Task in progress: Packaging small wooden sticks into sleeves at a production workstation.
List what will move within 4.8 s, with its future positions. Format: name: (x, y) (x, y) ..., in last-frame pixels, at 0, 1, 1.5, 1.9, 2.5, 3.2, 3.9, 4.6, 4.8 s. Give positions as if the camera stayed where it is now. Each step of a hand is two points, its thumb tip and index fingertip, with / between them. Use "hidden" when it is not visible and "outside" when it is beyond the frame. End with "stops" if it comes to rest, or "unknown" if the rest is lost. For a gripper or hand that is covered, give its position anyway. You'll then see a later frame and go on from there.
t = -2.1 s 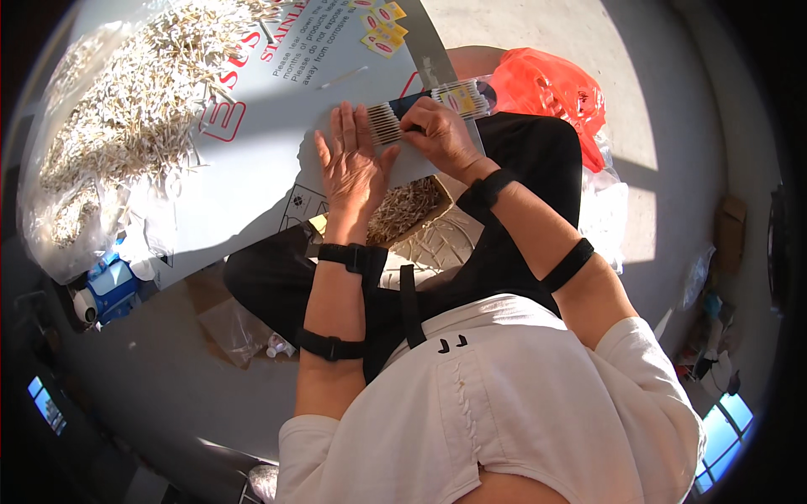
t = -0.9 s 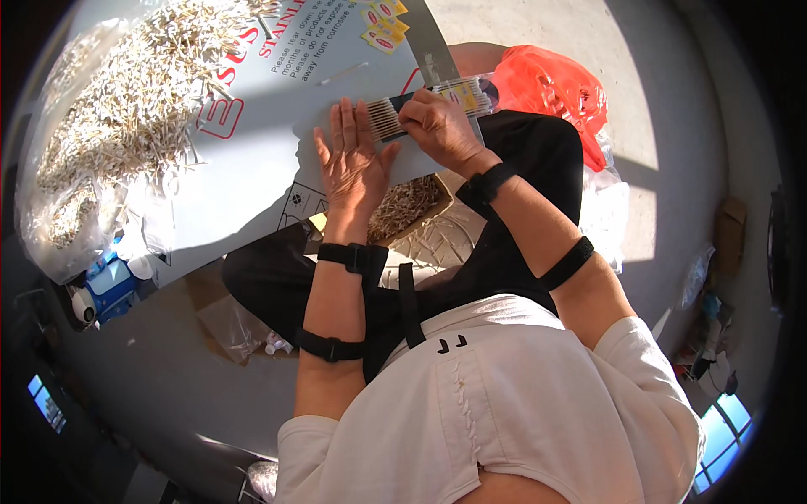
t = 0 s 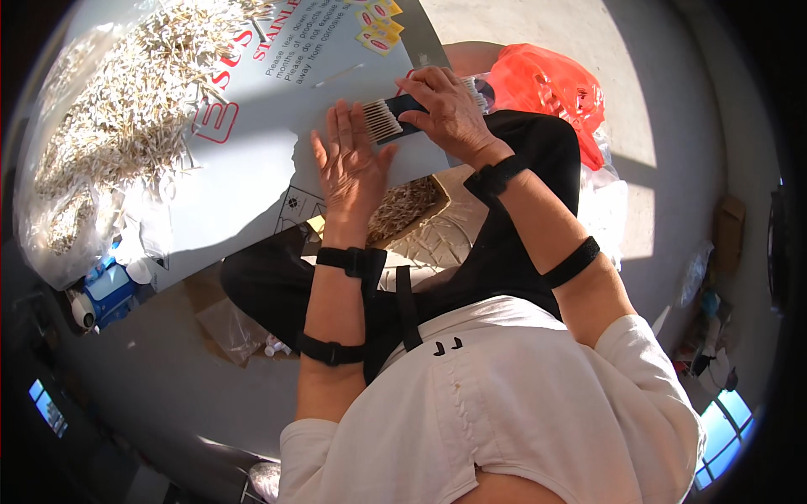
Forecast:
row of cotton swabs: (378, 121) (428, 105) (420, 110) (440, 104) hidden hidden hidden hidden hidden
single wooden cotton swab: (339, 74) (339, 74) hidden hidden hidden hidden (366, 145) stops
left hand: (391, 146)/(356, 104) (447, 128)/(409, 85) (402, 90)/(378, 69) (424, 85)/(400, 64) (350, 100)/(338, 85) (358, 147)/(356, 141) (204, 93)/(196, 88) (194, 88)/(191, 94) (216, 108)/(216, 115)
right hand: (412, 118)/(401, 81) (447, 110)/(452, 71) (470, 77)/(461, 67) (469, 80)/(457, 72) (510, 77)/(503, 73) (377, 144)/(373, 128) (389, 142)/(390, 135) (389, 144)/(388, 137) unknown

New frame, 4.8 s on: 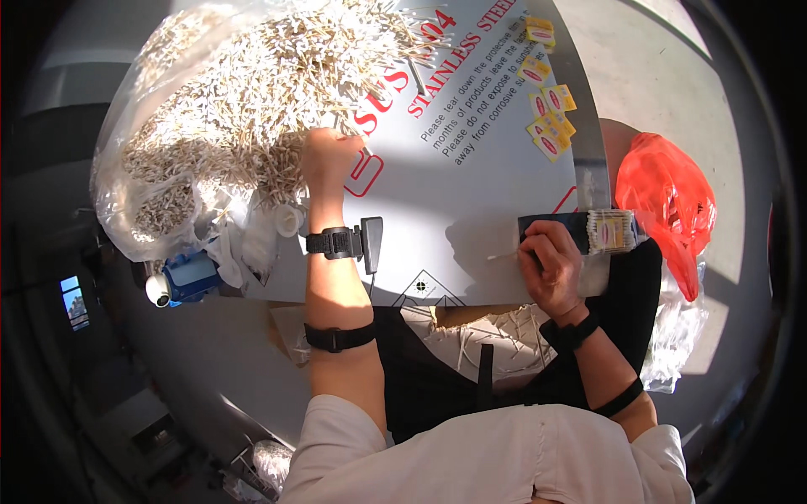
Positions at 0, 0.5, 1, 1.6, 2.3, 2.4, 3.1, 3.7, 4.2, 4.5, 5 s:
handful of loose cotton swabs: hidden hidden hidden (299, 38) (378, 138) (380, 139) (351, 133) (385, 169) (380, 162) hidden hidden
left hand: (349, 146)/(347, 152) (389, 225)/(388, 224) (401, 203)/(397, 199) (328, 52)/(304, 35) (390, 164)/(379, 134) (399, 172)/(391, 141) (369, 146)/(348, 130) (397, 191)/(390, 167) (466, 256)/(451, 214) (449, 217)/(446, 186) (429, 219)/(430, 200)

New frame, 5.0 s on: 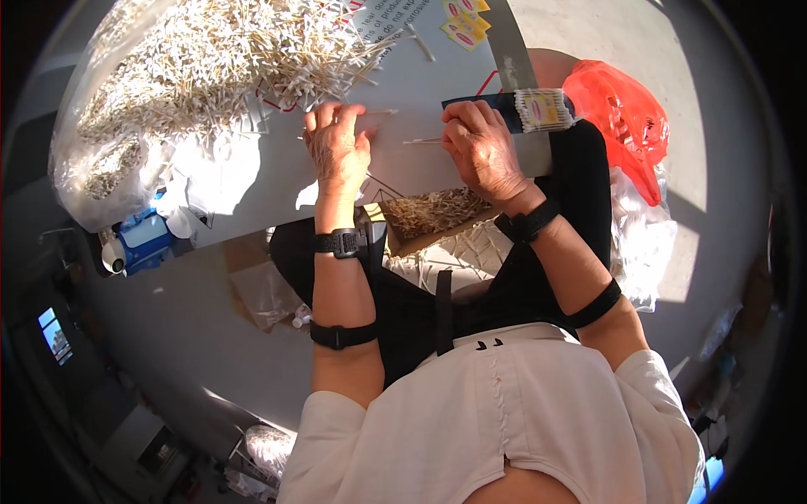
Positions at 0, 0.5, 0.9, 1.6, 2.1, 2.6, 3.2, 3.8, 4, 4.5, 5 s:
single wooden cotton swab: (426, 140) (444, 140) (439, 142) stops
single wooden cotton swab: (420, 42) (420, 42) (431, 111) (425, 115) hidden hidden hidden hidden hidden hidden hidden
left hand: (365, 128)/(363, 107) (431, 70)/(418, 72) (405, 106)/(401, 105) (363, 84)/(360, 81) (394, 100)/(395, 96) (397, 86)/(398, 81) (370, 99)/(365, 96) (364, 74)/(367, 69) (398, 128)/(394, 125) (426, 91)/(416, 87) (420, 80)/(401, 74)

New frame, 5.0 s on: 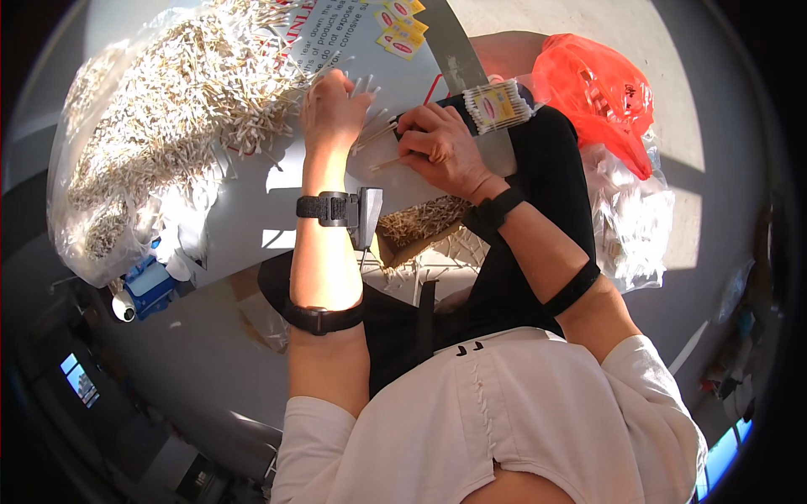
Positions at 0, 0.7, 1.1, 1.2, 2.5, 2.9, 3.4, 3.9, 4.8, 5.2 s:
single wooden cotton swab: (395, 161) (391, 164) (393, 163) (392, 163) (403, 159) (403, 159) (403, 159) (407, 159) (411, 157) (413, 156)
row of cotton swabs: (376, 127) (376, 127) (376, 127) (376, 127) (389, 127) (386, 128) (390, 129) (390, 125) (398, 124) (397, 121)
left hand: (369, 97)/(349, 95) (357, 113)/(347, 107) (355, 137)/(349, 136) (345, 126)/(340, 126) (319, 130)/(317, 106) (354, 118)/(351, 111) (369, 139)/(369, 136) (386, 210)/(383, 202) (416, 150)/(382, 98) (407, 146)/(382, 98)
right hand: (410, 159)/(411, 155) (407, 159)/(410, 155) (409, 158)/(412, 156) (408, 159)/(411, 157) (418, 100)/(406, 79) (417, 130)/(416, 115) (416, 154)/(413, 143) (424, 156)/(425, 142) (425, 152)/(426, 152) (424, 152)/(427, 151)

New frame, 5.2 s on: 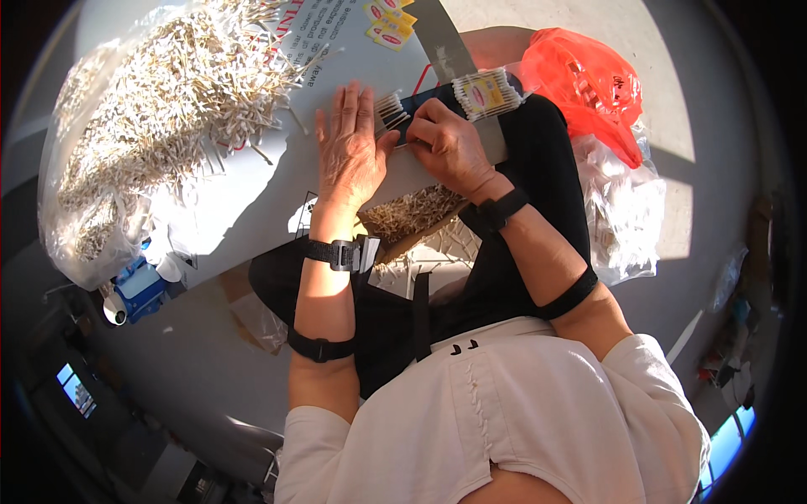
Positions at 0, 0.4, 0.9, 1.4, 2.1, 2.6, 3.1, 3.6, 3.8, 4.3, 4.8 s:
single wooden cotton swab: hidden hidden hidden hidden hidden hidden (314, 114) (365, 114) (365, 114) (365, 114) hidden
left hand: (397, 137)/(371, 90) (355, 114)/(355, 94) (333, 123)/(318, 101) (325, 125)/(314, 102) (387, 156)/(354, 110) (370, 112)/(347, 90) (313, 130)/(305, 132) (303, 87)/(295, 99) (289, 93)/(287, 99) (340, 117)/(339, 114) (331, 96)/(328, 79)
right hand: (414, 143)/(418, 141) (418, 146)/(423, 136) (421, 100)/(415, 79) (431, 96)/(418, 76) (434, 107)/(428, 85) (413, 96)/(404, 76) (430, 94)/(418, 79) (429, 98)/(419, 83) (423, 98)/(416, 85) (426, 96)/(418, 83) (386, 81)/(374, 62)

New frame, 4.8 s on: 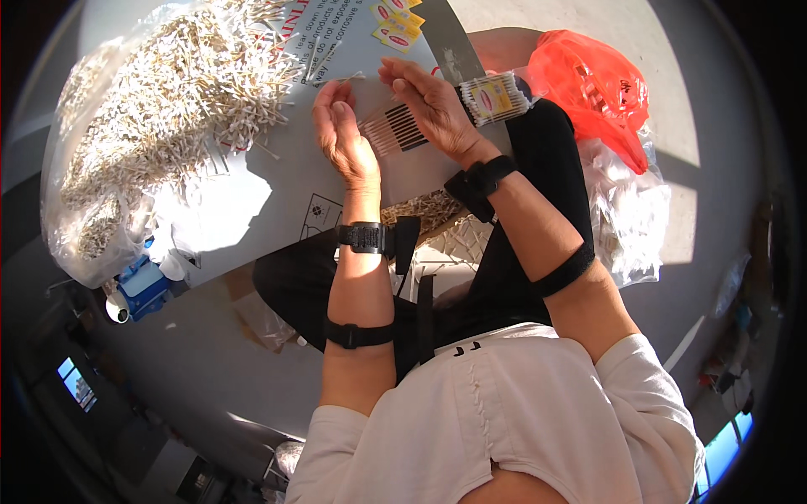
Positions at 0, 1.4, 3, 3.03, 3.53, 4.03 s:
left hand: (337, 98)/(334, 79) (351, 110)/(354, 86) (383, 111)/(381, 105) (383, 109)/(380, 103) (354, 102)/(347, 80) (410, 147)/(368, 102)
right hand: (393, 83)/(381, 63) (425, 93)/(415, 74) (424, 92)/(415, 72) (425, 91)/(415, 71) (417, 89)/(408, 69) (441, 100)/(437, 80)

